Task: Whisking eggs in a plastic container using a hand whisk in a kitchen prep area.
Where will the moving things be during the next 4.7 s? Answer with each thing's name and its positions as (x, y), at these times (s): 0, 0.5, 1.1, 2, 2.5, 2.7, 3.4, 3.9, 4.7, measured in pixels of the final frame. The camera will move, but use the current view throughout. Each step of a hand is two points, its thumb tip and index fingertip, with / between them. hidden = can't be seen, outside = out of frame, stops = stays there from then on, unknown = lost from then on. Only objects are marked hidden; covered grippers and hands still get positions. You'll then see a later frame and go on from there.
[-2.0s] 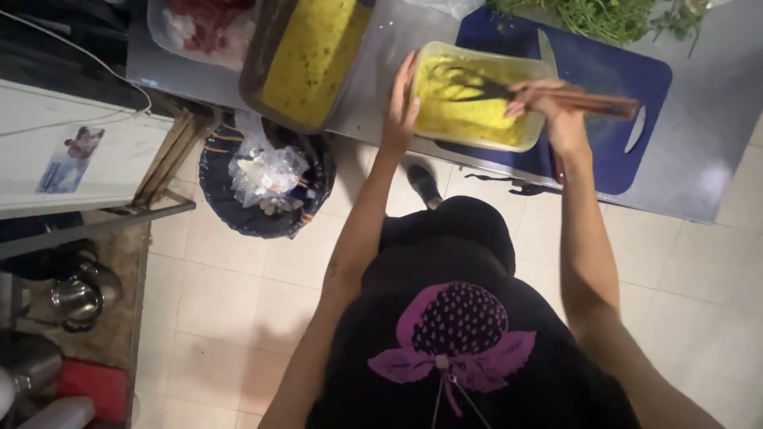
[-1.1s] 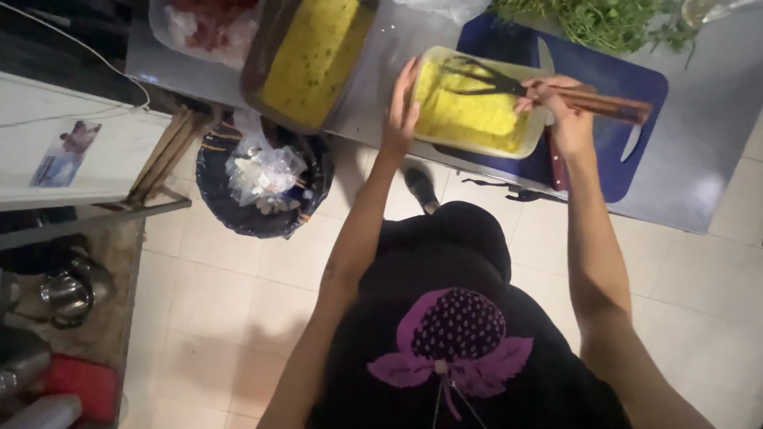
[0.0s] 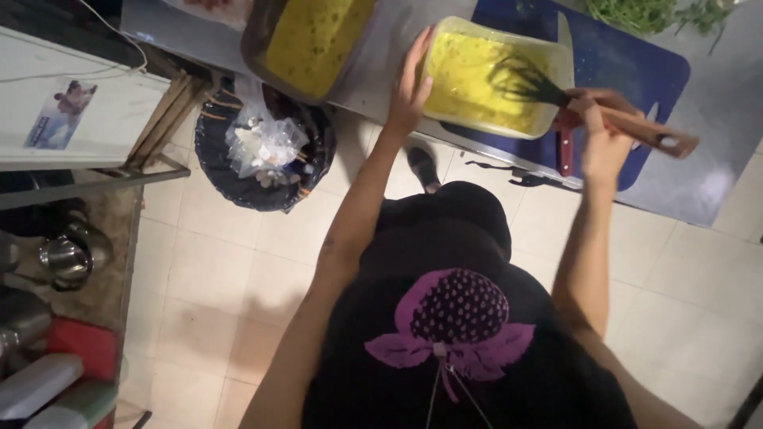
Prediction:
black whisk with wooden handle: (584, 107) (553, 104) (536, 94) (533, 80) (593, 101) (518, 131) (583, 137) (657, 91) (650, 102)
small clear plastic container of beaten eggs: (491, 79) (495, 79) (495, 79) (490, 76) (488, 79) (490, 77) (492, 83) (516, 79) (524, 94)
left hand: (431, 73)/(426, 30) (431, 75)/(426, 32) (430, 70)/(426, 30) (427, 67)/(426, 29) (426, 66)/(425, 29) (427, 69)/(428, 27) (436, 74)/(432, 31) (461, 71)/(457, 18) (472, 76)/(468, 35)
right hand: (576, 98)/(566, 103) (547, 101)/(540, 101) (535, 83)/(518, 80) (537, 68)/(518, 69) (582, 92)/(568, 90) (526, 117)/(514, 124) (577, 129)/(569, 122) (640, 87)/(626, 97) (641, 83)/(632, 99)

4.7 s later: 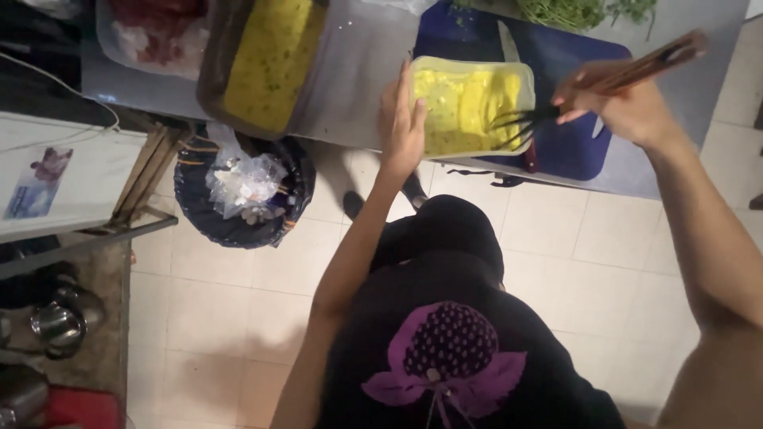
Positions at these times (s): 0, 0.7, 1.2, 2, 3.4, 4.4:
black whisk with wooden handle: (584, 98) (553, 160) (480, 165) (507, 180) (510, 174) (551, 162)
small clear plastic container of beaten eggs: (470, 107) (463, 122) stops
left hand: (417, 98)/(406, 62) (411, 97)/(395, 90) (401, 103)/(401, 97) (396, 106)/(401, 99) stops
right hand: (572, 82)/(567, 97) (541, 144)/(538, 152) (477, 155)/(474, 161) (501, 169)/(496, 172) (516, 162)/(513, 169) (532, 157)/(525, 159)

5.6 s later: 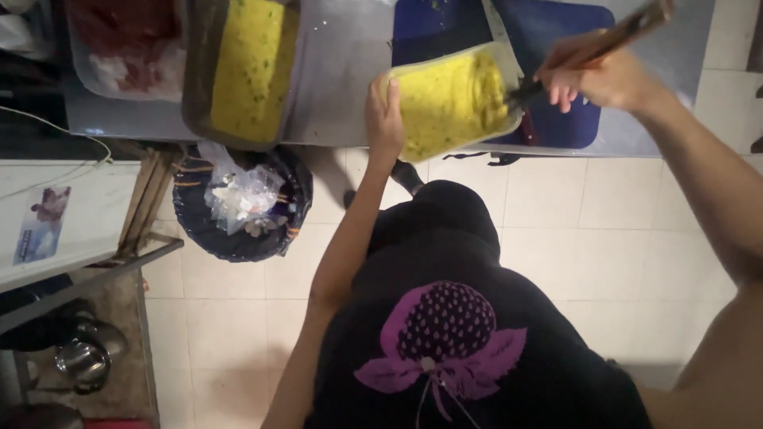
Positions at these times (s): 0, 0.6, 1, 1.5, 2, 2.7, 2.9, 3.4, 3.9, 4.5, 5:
black whisk with wooden handle: (566, 69) (568, 60) (572, 53) (570, 64) (600, 37) (607, 117) (626, 142) (549, 129) (539, 117) (493, 112) (515, 74)
small clear plastic container of beaten eggs: (453, 101) (454, 98) (456, 96) (454, 92) (453, 99) (442, 100) (437, 101) (441, 101) stops
left hand: (394, 85)/(394, 76) (391, 80)/(397, 72) (390, 79)/(391, 69) (388, 78)/(392, 70) (384, 82)/(384, 71) (372, 87)/(383, 79) stops
right hand: (550, 59)/(547, 72) (557, 38)/(553, 63) (566, 42)/(554, 55) (552, 56)/(552, 72) (559, 53)/(555, 57) (610, 98)/(603, 106) (643, 129)/(638, 131) (539, 115)/(534, 121) (528, 116)/(527, 114) (492, 111)/(487, 110) (488, 85)/(494, 82)

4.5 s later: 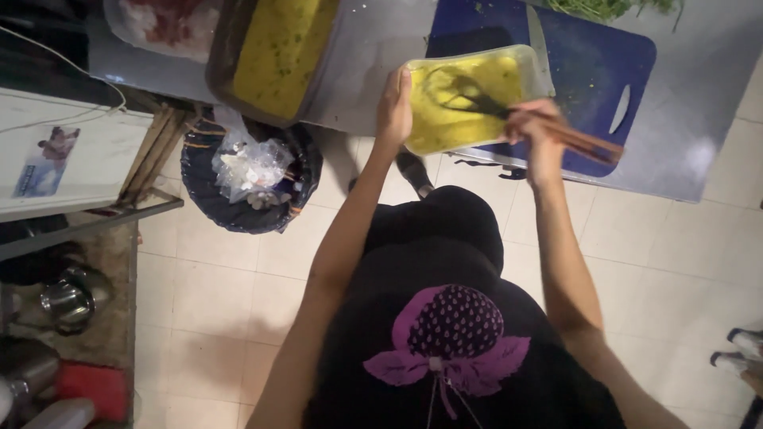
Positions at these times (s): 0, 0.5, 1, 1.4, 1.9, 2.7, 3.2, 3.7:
black whisk with wooden handle: (522, 119) (553, 84) (522, 76) (519, 69) (528, 68) (551, 75) (588, 69) (603, 55)
right hand: (521, 119)/(516, 116) (523, 91)/(529, 89) (573, 34)/(556, 71) (560, 20)/(555, 61) (568, 27)/(563, 64) (607, 38)/(596, 71) (641, 39)/(622, 72) (653, 15)/(629, 62)

